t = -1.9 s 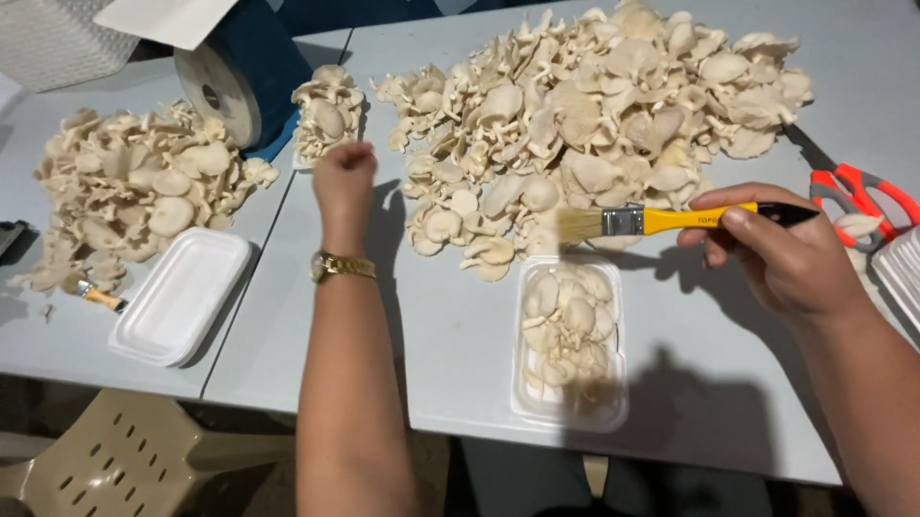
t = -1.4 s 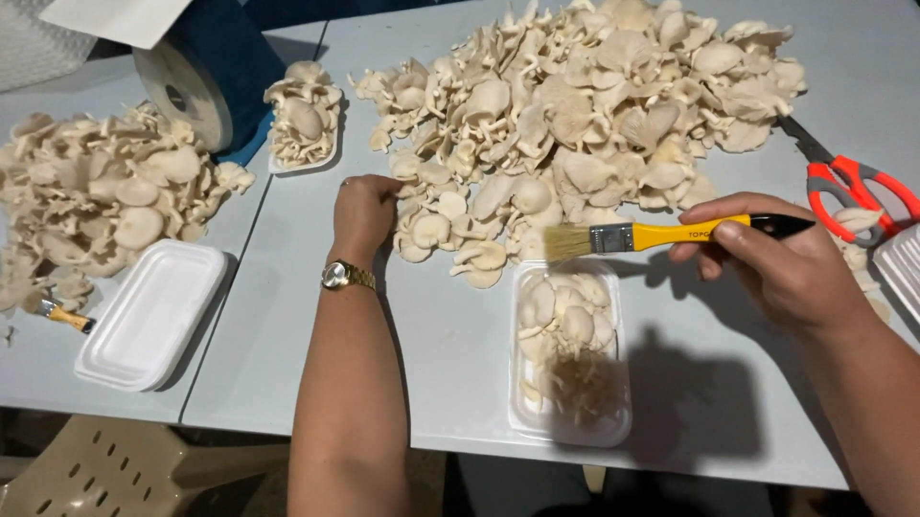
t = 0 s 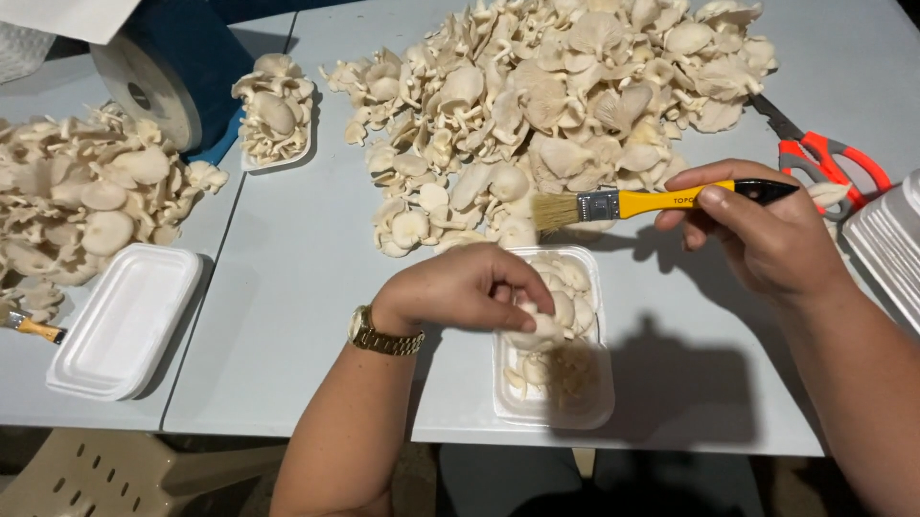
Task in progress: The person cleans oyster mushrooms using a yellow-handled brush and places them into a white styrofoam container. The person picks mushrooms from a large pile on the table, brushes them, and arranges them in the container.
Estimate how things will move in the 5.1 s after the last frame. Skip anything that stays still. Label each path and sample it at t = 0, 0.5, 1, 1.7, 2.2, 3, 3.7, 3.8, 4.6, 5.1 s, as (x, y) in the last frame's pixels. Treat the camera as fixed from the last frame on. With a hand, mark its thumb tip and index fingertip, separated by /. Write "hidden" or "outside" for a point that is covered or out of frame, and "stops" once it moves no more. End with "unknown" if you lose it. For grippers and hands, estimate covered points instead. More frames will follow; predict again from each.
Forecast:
oyster mushroom with a broad cap: (539, 332) (530, 321) (531, 321) (539, 313) (546, 311) stops
oyster mushroom with a round cap: (408, 227) (408, 227) (408, 227) (408, 227) (408, 227) (408, 227) hidden hidden (419, 178) (459, 177)
left hand: (532, 330)/(550, 317) (548, 306)/(565, 283) (528, 337)/(537, 318) (558, 327)/(576, 319) (467, 228)/(471, 214) (367, 190)/(376, 196) (399, 195)/(406, 189) (396, 196)/(405, 188) (392, 185)/(410, 168) (436, 188)/(451, 149)

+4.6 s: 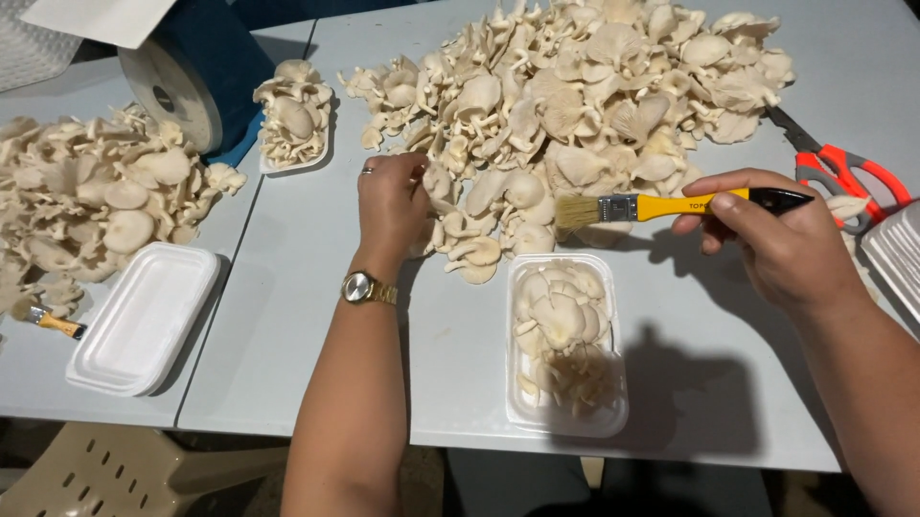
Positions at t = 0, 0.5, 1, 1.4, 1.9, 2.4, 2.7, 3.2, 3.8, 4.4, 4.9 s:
yellow-handled brush: (681, 205) (685, 204) (685, 199) (685, 198) (659, 220) (682, 202) (678, 210) (663, 214) (689, 196) (660, 218) (692, 199)
oyster mushroom with a round cap: (434, 184) (476, 183) (530, 195) (547, 203) (546, 201) (539, 190) (537, 186) (545, 196) (541, 191) (541, 190) (532, 184)
left hand: (407, 190)/(424, 174) (450, 194)/(467, 156) (506, 209)/(515, 196) (532, 215)/(532, 186) (528, 217)/(531, 182) (524, 208)/(514, 167) (525, 205)/(518, 177) (540, 220)/(534, 184) (529, 209)/(527, 182) (528, 208)/(522, 182) (516, 199)/(508, 173)
right hand: (715, 196)/(686, 192) (720, 195)/(690, 190) (726, 199)/(694, 187) (719, 195)/(692, 188) (701, 218)/(671, 205) (715, 197)/(687, 192) (715, 208)/(686, 196) (699, 217)/(672, 202) (722, 201)/(695, 190) (689, 224)/(667, 206) (721, 202)/(697, 189)

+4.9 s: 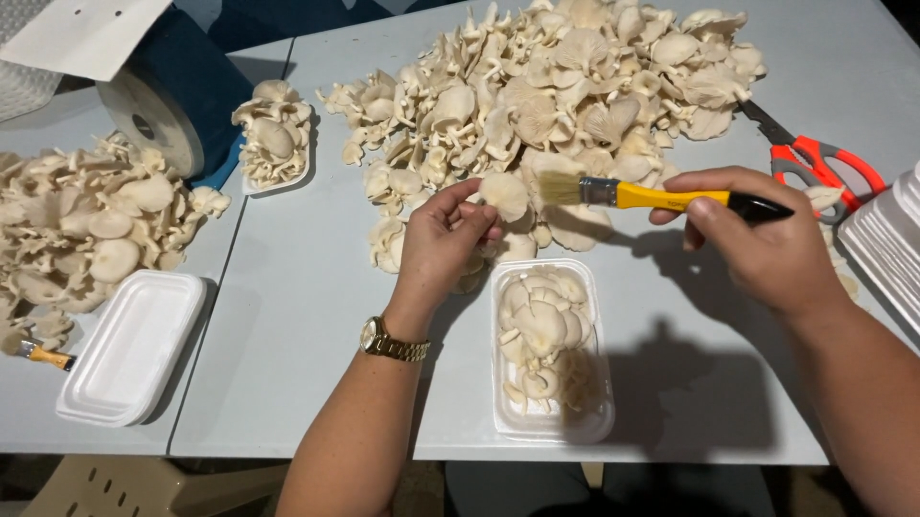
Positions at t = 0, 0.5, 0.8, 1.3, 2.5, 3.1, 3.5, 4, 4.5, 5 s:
yellow-handled brush: (664, 200) (631, 226) (647, 213) (669, 193) (669, 193) (651, 208) (678, 190) (675, 192) (680, 189) (647, 237)
oyster mushroom with a round cap: (503, 195) (512, 200) (506, 197) (503, 196) (519, 210) (516, 209) (537, 234) (552, 270) (564, 286) hidden
left hand: (493, 208)/(485, 183) (506, 220)/(495, 183) (501, 217)/(490, 181) (497, 214)/(489, 182) (502, 226)/(505, 202) (504, 225)/(505, 204) (525, 250)/(527, 224) (550, 276)/(552, 266) (558, 274)/(555, 298) (596, 146)/(598, 119)
right hand: (692, 202)/(669, 189) (658, 235)/(635, 216) (672, 218)/(652, 199) (699, 200)/(677, 185) (697, 194)/(675, 184) (681, 214)/(658, 195) (703, 190)/(680, 183) (701, 194)/(677, 183) (703, 190)/(681, 181) (646, 262)/(630, 236)

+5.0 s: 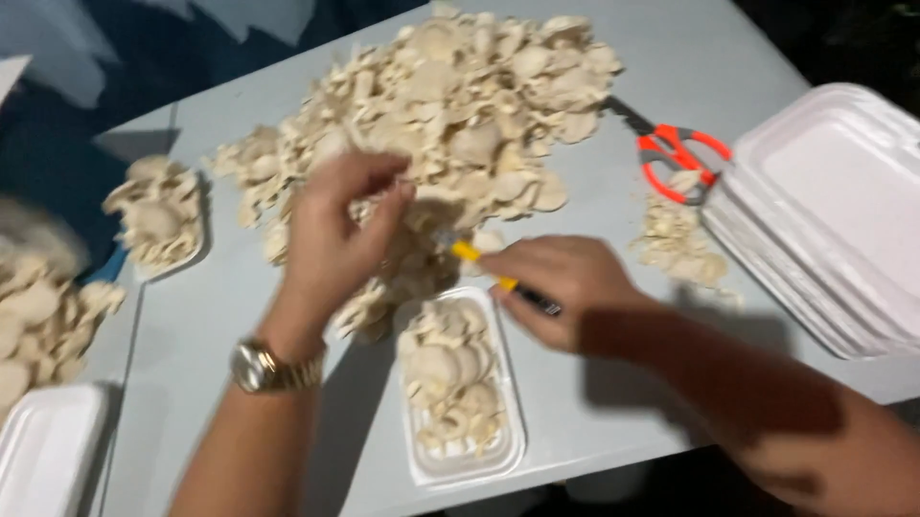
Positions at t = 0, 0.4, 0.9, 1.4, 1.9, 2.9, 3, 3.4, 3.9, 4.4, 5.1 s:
yellow-handled brush: (492, 267) (464, 303) (455, 314) (469, 301) (468, 324) (491, 249) (491, 252) (501, 235) (518, 219) (561, 187) (588, 241)
small oyster mushroom: hidden hidden hidden (460, 58) (373, 258) (382, 267) (380, 271) (391, 268) (399, 280) hidden hidden
left hand: (419, 187)/(415, 160) (539, 84)/(544, 62) (559, 66)/(546, 57) (465, 61)/(466, 42) (367, 266)/(365, 245) (382, 271)/(379, 246) (382, 270)/(378, 243) (388, 272)/(388, 250) (391, 270)/(394, 258) (615, 425)/(623, 416) (653, 483)/(678, 455)
right hand: (495, 293)/(477, 268) (482, 336)/(486, 337) (501, 369)/(518, 382) (479, 332)/(470, 323) (497, 359)/(470, 334) (517, 242)/(496, 235) (516, 246)/(496, 238) (526, 230)/(505, 222) (534, 222)/(519, 207) (570, 178)/(561, 176) (578, 207)/(588, 219)

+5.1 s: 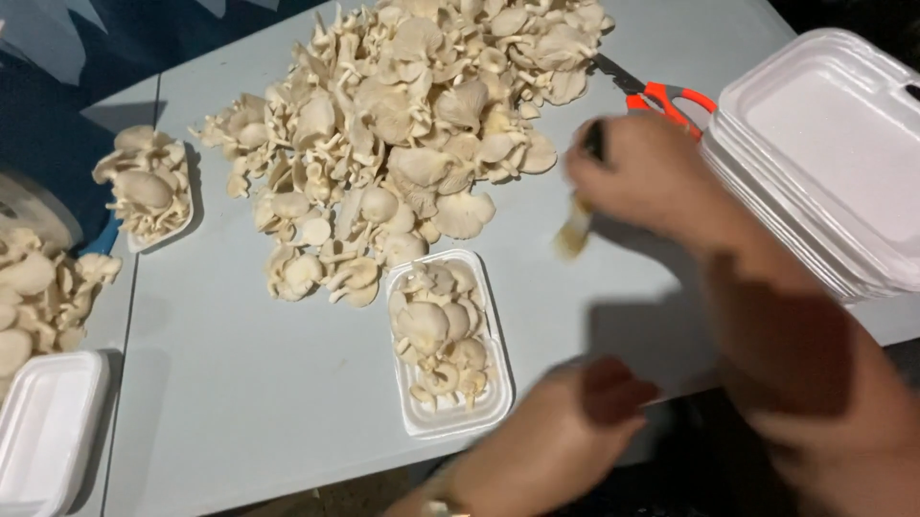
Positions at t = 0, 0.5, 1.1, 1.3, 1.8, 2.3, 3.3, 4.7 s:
yellow-handled brush: (584, 198) (505, 207) (530, 167) (499, 197) (521, 186) (538, 163) (621, 70) (646, 53)
small oyster mushroom: hidden (378, 187) (416, 217) (421, 226) (414, 220) hidden hidden hidden
left hand: (635, 420)/(660, 394) (378, 187)/(370, 166) (425, 232)/(406, 195) (431, 234)/(414, 196) (417, 234)/(409, 195) (462, 339)/(493, 347) (514, 294)/(504, 313) (527, 148)/(520, 139)
right hand: (574, 163)/(585, 176) (515, 176)/(512, 183) (552, 147)/(534, 154) (516, 183)/(501, 182) (542, 160)/(523, 167) (550, 145)/(541, 150) (631, 61)/(622, 65) (646, 48)/(644, 50)

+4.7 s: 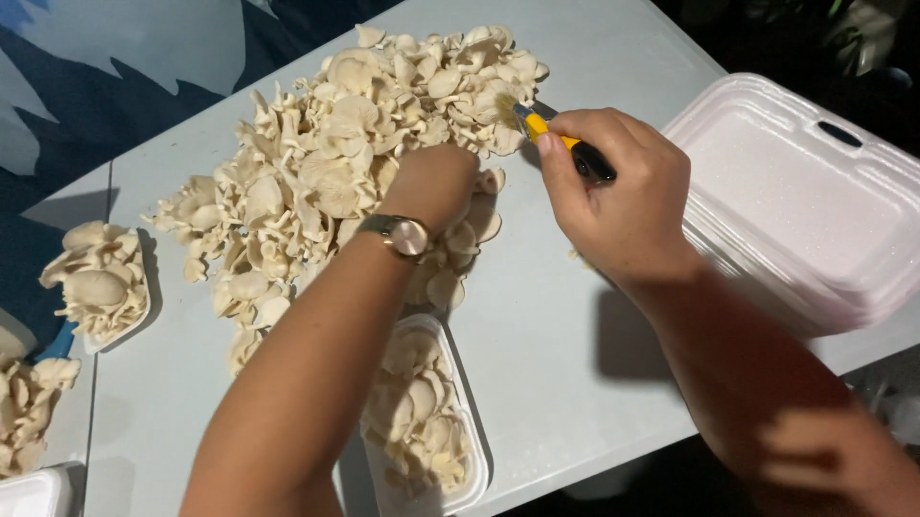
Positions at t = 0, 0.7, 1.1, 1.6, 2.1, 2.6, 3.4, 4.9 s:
yellow-handled brush: (552, 136) (562, 131) (558, 134) (521, 163) (451, 214) (435, 251) stops
small oyster mushroom with a stem: hidden hidden hidden (349, 216) (336, 295) (328, 299) (279, 366) (409, 464)
left hand: (473, 210)/(465, 200) (501, 172)/(492, 175) (504, 165)/(492, 171) (339, 219)/(336, 194) (310, 309)/(320, 273) (319, 311)/(316, 287) (285, 375)/(287, 359) (210, 430)/(243, 418)
right hand: (551, 132)/(551, 133) (565, 126)/(563, 127) (559, 129)/(558, 132) (528, 146)/(521, 144) (471, 199)/(462, 199) (453, 241)/(444, 237) (453, 234)/(448, 231) (447, 237)/(443, 231)

